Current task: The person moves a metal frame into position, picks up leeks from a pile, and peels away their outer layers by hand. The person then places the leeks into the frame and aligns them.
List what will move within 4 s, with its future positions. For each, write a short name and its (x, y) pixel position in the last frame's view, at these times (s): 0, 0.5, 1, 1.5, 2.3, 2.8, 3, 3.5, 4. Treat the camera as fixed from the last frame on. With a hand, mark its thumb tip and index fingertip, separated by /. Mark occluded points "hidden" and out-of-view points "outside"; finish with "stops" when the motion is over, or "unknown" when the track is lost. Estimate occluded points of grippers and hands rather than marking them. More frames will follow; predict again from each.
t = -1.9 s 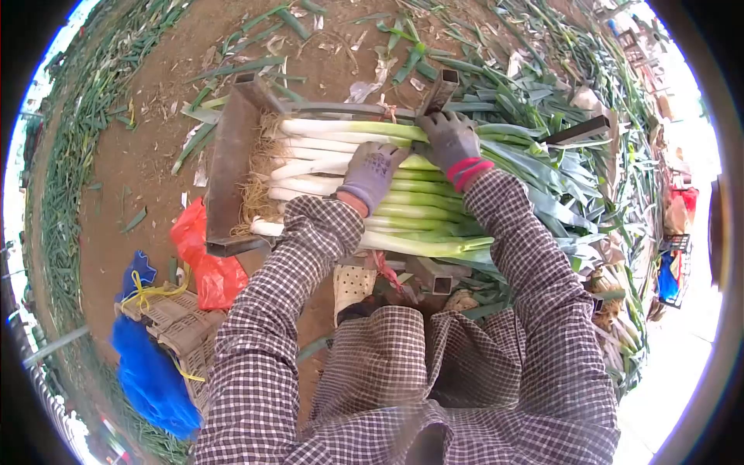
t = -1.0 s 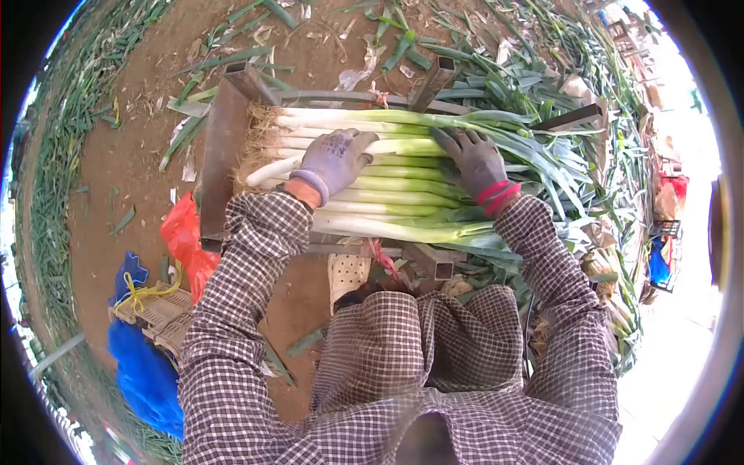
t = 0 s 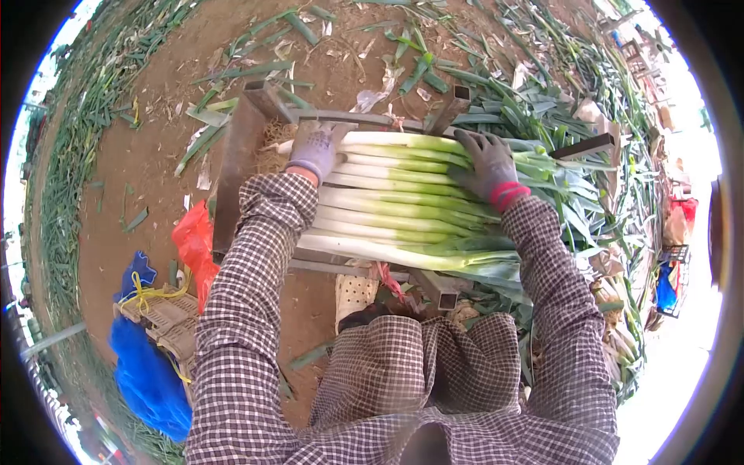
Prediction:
single white and green leek: (401, 141) (405, 137) (433, 147) (434, 144) (424, 141) (410, 136) (414, 137) (396, 135) (419, 138)
left hand: (344, 150)/(344, 129) (328, 133)/(335, 120) (397, 151)/(401, 125) (404, 147)/(398, 121) (391, 136)/(388, 113) (399, 138)/(394, 124) (408, 138)/(398, 130) (338, 123)/(332, 121) (312, 131)/(306, 115)
right hand: (457, 167)/(461, 134) (459, 161)/(456, 133) (514, 189)/(523, 148) (521, 183)/(516, 140) (520, 163)/(526, 146) (453, 161)/(456, 126) (455, 159)/(457, 127) (457, 158)/(459, 129) (449, 149)/(452, 121)

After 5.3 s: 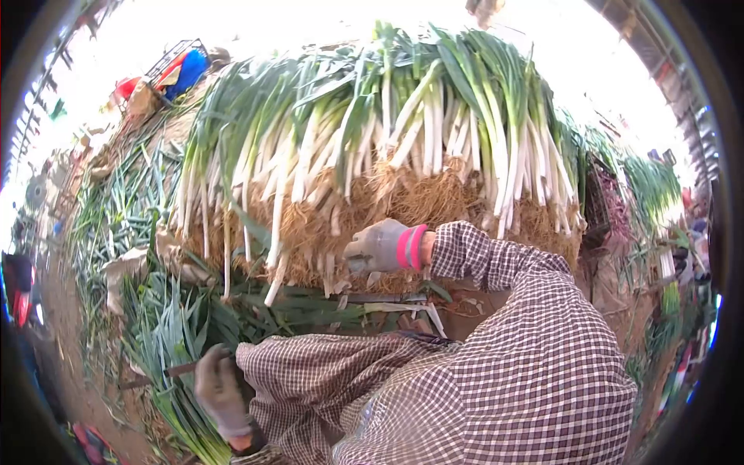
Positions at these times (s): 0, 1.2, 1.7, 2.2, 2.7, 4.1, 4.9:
bunch of leeks with roots: (509, 122) (509, 122) (509, 122) (513, 122) (495, 128) (507, 122) (482, 172)
left hand: (223, 364)/(218, 353) (279, 337)/(280, 326) (307, 312)/(308, 301) (321, 315)/(322, 305) (350, 289)/(353, 276) (495, 173)/(480, 162) (452, 198)/(443, 205)
right hand: (356, 259)/(354, 251) (417, 127)/(441, 111) (501, 156)/(531, 155) (502, 154)/(523, 151) (480, 148)/(507, 150) (494, 155)/(496, 153) (495, 216)/(480, 207)

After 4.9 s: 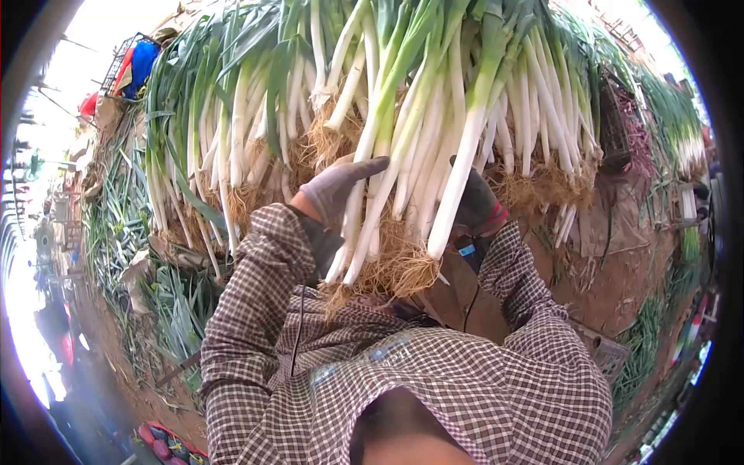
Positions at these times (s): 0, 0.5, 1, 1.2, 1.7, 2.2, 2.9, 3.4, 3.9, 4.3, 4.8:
bunch of leeks with roots: (418, 122) (416, 99) (139, 405) (146, 439) (196, 458) (231, 451) outside (250, 448) (258, 445) (261, 462) (263, 456)
left hand: (387, 160)/(387, 162) (418, 152)/(388, 117) (215, 423)/(172, 392) (194, 463)/(155, 450) outside/(211, 459) outside/(250, 461) (268, 444)/(261, 448) (269, 445)/(269, 439) (267, 441)/(267, 434) (267, 458)/(266, 454) (286, 459)/(283, 455)
right hand: (463, 168)/(440, 158) (441, 111)/(411, 109) (184, 370)/(177, 358) (149, 425)/(145, 420) (209, 449)/(216, 452) (249, 451)/(258, 452) (256, 456)/(249, 457) (237, 428)/(237, 442) (258, 437)/(254, 432) (256, 448)/(249, 449) (251, 437)/(248, 443)

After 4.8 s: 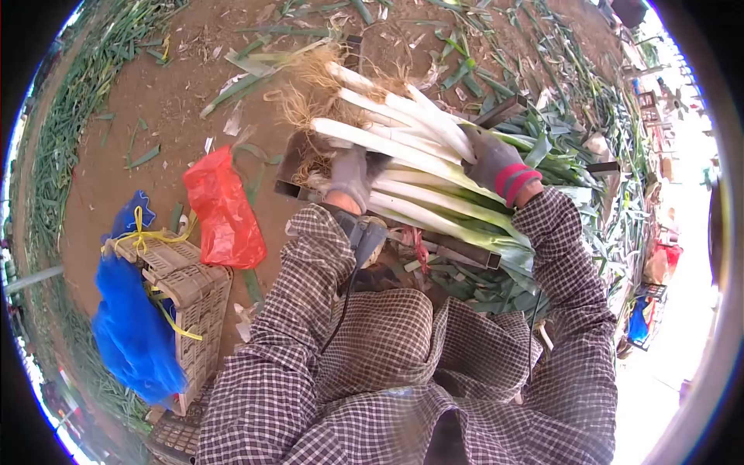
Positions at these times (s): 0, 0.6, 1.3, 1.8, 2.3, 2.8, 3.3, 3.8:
bunch of leeks with roots: (430, 142) (440, 147) (460, 158) (463, 172) (473, 177) (465, 164) (462, 160) (445, 162)
left hand: (360, 131)/(368, 129) (379, 153)/(377, 140) (390, 137)/(393, 103) (395, 165)/(401, 145) (390, 152)/(399, 134) (377, 111)/(377, 110) (361, 119)/(360, 111) (416, 206)/(407, 194)
right hand: (466, 163)/(460, 128) (477, 175)/(465, 131) (422, 151)/(400, 124) (485, 155)/(482, 131) (544, 197)/(549, 179) (578, 230)/(581, 211) (483, 213)/(493, 158) (473, 183)/(474, 139)

